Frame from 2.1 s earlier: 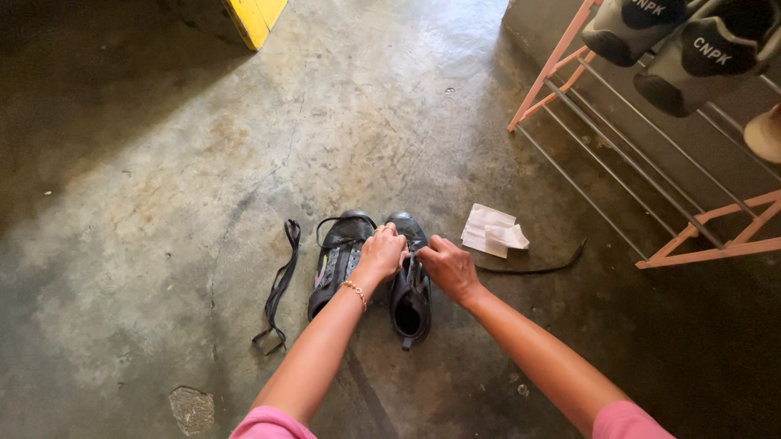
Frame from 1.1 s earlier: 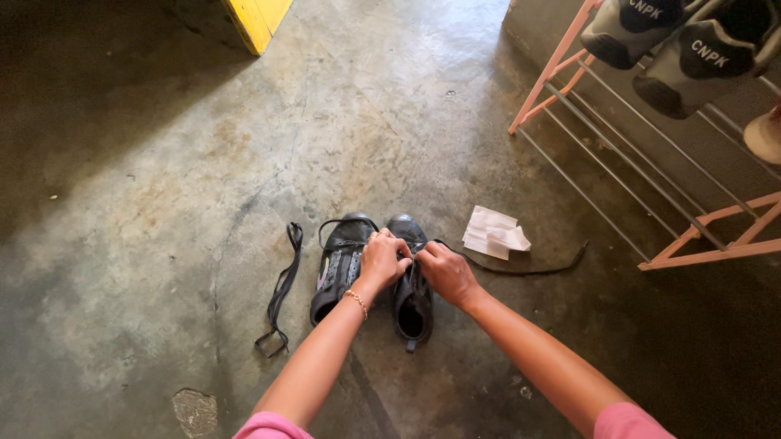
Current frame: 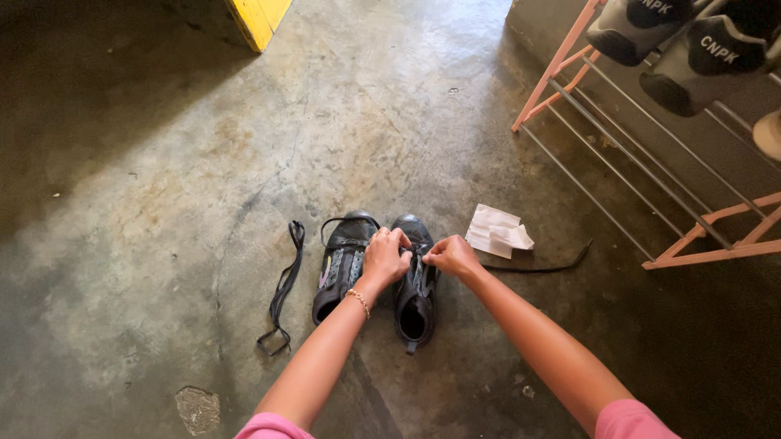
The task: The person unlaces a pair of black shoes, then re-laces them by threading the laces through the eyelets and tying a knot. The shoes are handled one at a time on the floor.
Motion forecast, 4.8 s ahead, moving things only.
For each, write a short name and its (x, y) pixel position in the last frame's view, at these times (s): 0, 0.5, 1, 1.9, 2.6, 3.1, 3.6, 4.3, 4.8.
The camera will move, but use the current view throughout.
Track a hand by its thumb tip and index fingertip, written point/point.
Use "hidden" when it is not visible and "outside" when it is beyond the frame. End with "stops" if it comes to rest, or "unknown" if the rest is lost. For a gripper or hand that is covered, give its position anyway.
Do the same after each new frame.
black shoelace: (486, 266) (484, 265) (490, 265) (449, 247) (464, 220) (470, 216) (416, 236) (399, 255) (399, 253)
left hand: (409, 254)/(404, 246) (410, 266)/(395, 267) (404, 263)/(392, 264) (434, 250)/(433, 239) (450, 231)/(450, 237) (446, 242)/(441, 237) (405, 267)/(390, 263) (389, 267)/(390, 260) (392, 265)/(393, 260)
right hand: (424, 259)/(432, 257) (428, 259)/(435, 256) (432, 255)/(434, 252) (476, 234)/(465, 238) (521, 210)/(495, 197) (512, 191)/(498, 180) (413, 227)/(406, 225) (405, 258)/(407, 252) (404, 258)/(408, 255)

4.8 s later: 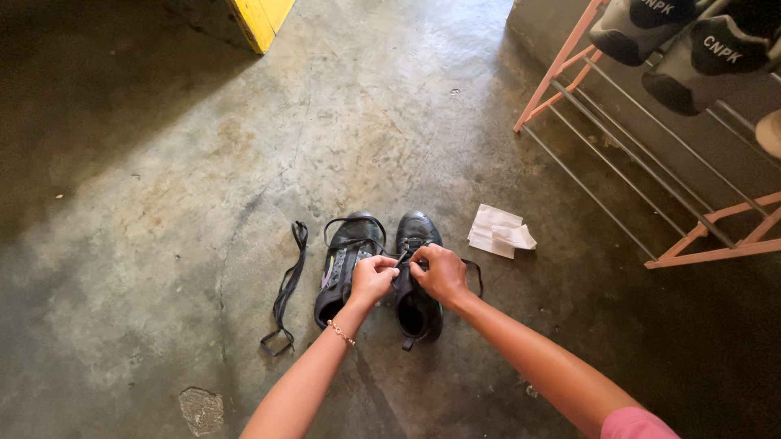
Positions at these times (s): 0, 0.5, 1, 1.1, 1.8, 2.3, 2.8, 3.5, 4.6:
black shoelace: (404, 259) (405, 258) (401, 265) (398, 264) (394, 262) (392, 253) (373, 235) (375, 242) (376, 257)
left hand: (397, 270)/(398, 265) (399, 271)/(399, 265) (396, 262)/(394, 265) (394, 262)/(391, 266) (386, 257)/(386, 260) (403, 273)/(397, 254) (397, 254)/(394, 258) (377, 227)/(386, 228) (381, 267)/(376, 266)
right hand: (409, 264)/(414, 261) (408, 264)/(412, 259) (406, 267)/(407, 262) (410, 261)/(413, 258) (397, 274)/(410, 253) (393, 254)/(399, 249) (375, 253)/(374, 243) (390, 261)/(385, 240) (387, 252)/(376, 247)

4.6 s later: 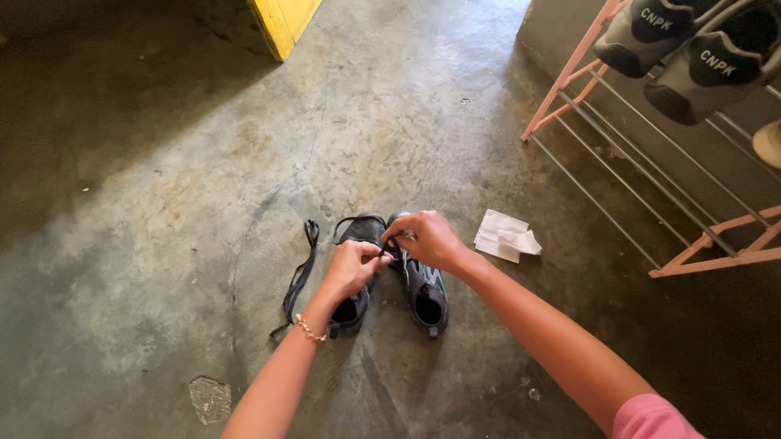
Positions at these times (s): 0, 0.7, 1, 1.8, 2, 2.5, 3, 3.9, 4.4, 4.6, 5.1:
black shoelace: (386, 249) (384, 251) (394, 250) (402, 254) (400, 262) (399, 268) (386, 260) (384, 231) (385, 209) (386, 199) (381, 193)
left hand: (389, 259)/(384, 259) (375, 279)/(350, 277) (400, 265)/(392, 253) (403, 254)/(399, 254) (398, 257)/(394, 261) (400, 266)/(392, 277) (378, 260)/(378, 267) (373, 203)/(381, 210) (378, 152)/(387, 155) (379, 127)/(386, 128) (383, 140)/(390, 133)
right hand: (397, 243)/(386, 238) (421, 251)/(418, 244) (420, 247)/(417, 244) (415, 256)/(413, 250) (413, 256)/(415, 250) (413, 257)/(418, 253) (396, 259)/(400, 250) (400, 252)/(393, 244) (414, 267)/(427, 264) (416, 268)/(428, 264) (416, 256)/(419, 253)

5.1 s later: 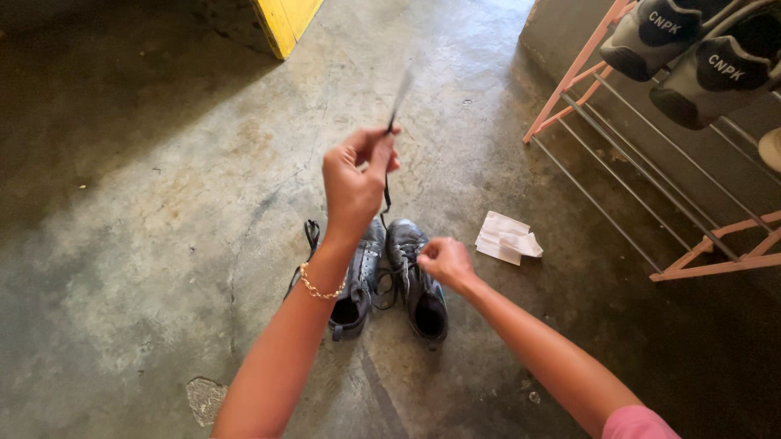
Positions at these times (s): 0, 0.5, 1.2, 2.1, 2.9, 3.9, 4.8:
black shoelace: (387, 193) (403, 209) (413, 242) (422, 265) (422, 266) (424, 262) (430, 257)
left hand: (390, 139)/(397, 132) (387, 212)/(392, 208) (408, 242)/(400, 243) (418, 263)/(410, 265) (420, 263)/(414, 264) (419, 277)/(399, 283) (419, 278)/(397, 285)
right hand: (418, 257)/(422, 254) (420, 204)/(415, 199) (423, 239)/(420, 240) (430, 266)/(429, 267) (427, 267)/(427, 265) (453, 257)/(452, 259) (449, 260)/(448, 250)

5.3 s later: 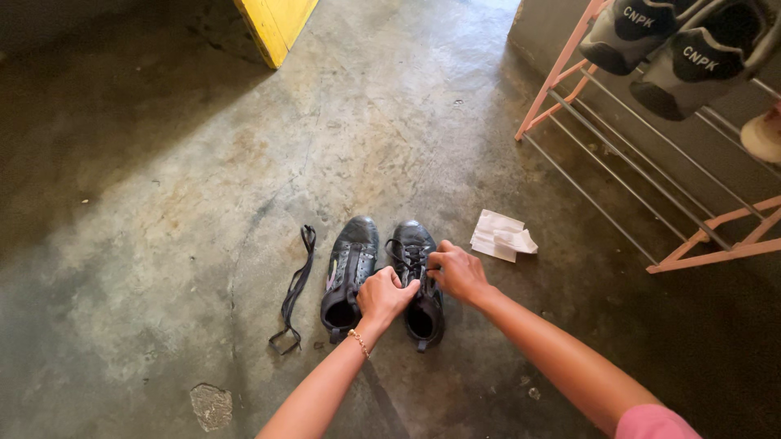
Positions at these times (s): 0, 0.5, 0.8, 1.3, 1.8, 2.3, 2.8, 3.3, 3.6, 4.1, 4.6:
black shoelace: (426, 265) (443, 278) (433, 268) (434, 275) (447, 279) (432, 267) (431, 272) (430, 265) (438, 266) (437, 257) (437, 258)
left hand: (417, 282)/(394, 290) (416, 281)/(395, 289) (415, 282)/(394, 289) (414, 283)/(392, 289) (411, 283)/(392, 289) (412, 284)/(392, 291) (409, 284)/(390, 291) (430, 275)/(429, 263) (442, 268)/(431, 264) (431, 268)/(424, 271) (431, 285)/(420, 288)
right hand: (430, 275)/(433, 269) (461, 288)/(462, 286) (432, 277)/(434, 268) (442, 280)/(449, 278) (471, 289)/(474, 287) (443, 276)/(439, 264) (434, 272)/(437, 268) (436, 270)/(437, 267) (444, 262)/(434, 260) (441, 254)/(432, 249) (453, 225)/(441, 225)

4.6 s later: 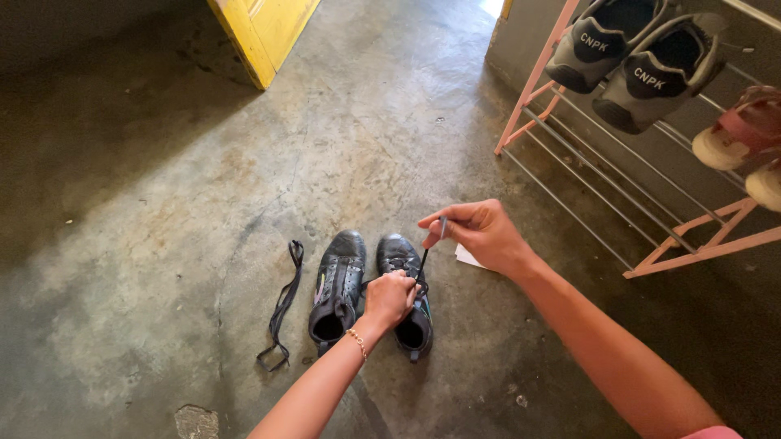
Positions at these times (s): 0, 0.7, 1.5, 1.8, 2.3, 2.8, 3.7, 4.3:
black shoelace: (423, 259) (436, 276) (395, 279) (396, 279) (395, 283) (379, 281) (362, 264) (358, 267)
left hand: (420, 288)/(410, 291) (385, 271)/(380, 269) (388, 290)/(389, 287) (390, 291)/(390, 288) (389, 283)/(390, 288) (365, 274)/(368, 280) (371, 271)/(376, 275) (357, 261)/(360, 254)
right hand: (435, 224)/(424, 225) (413, 239)/(406, 237) (403, 284)/(404, 281) (403, 282)/(405, 280) (399, 280)/(401, 278) (393, 283)/(388, 277) (372, 252)/(365, 249) (378, 283)/(379, 276)

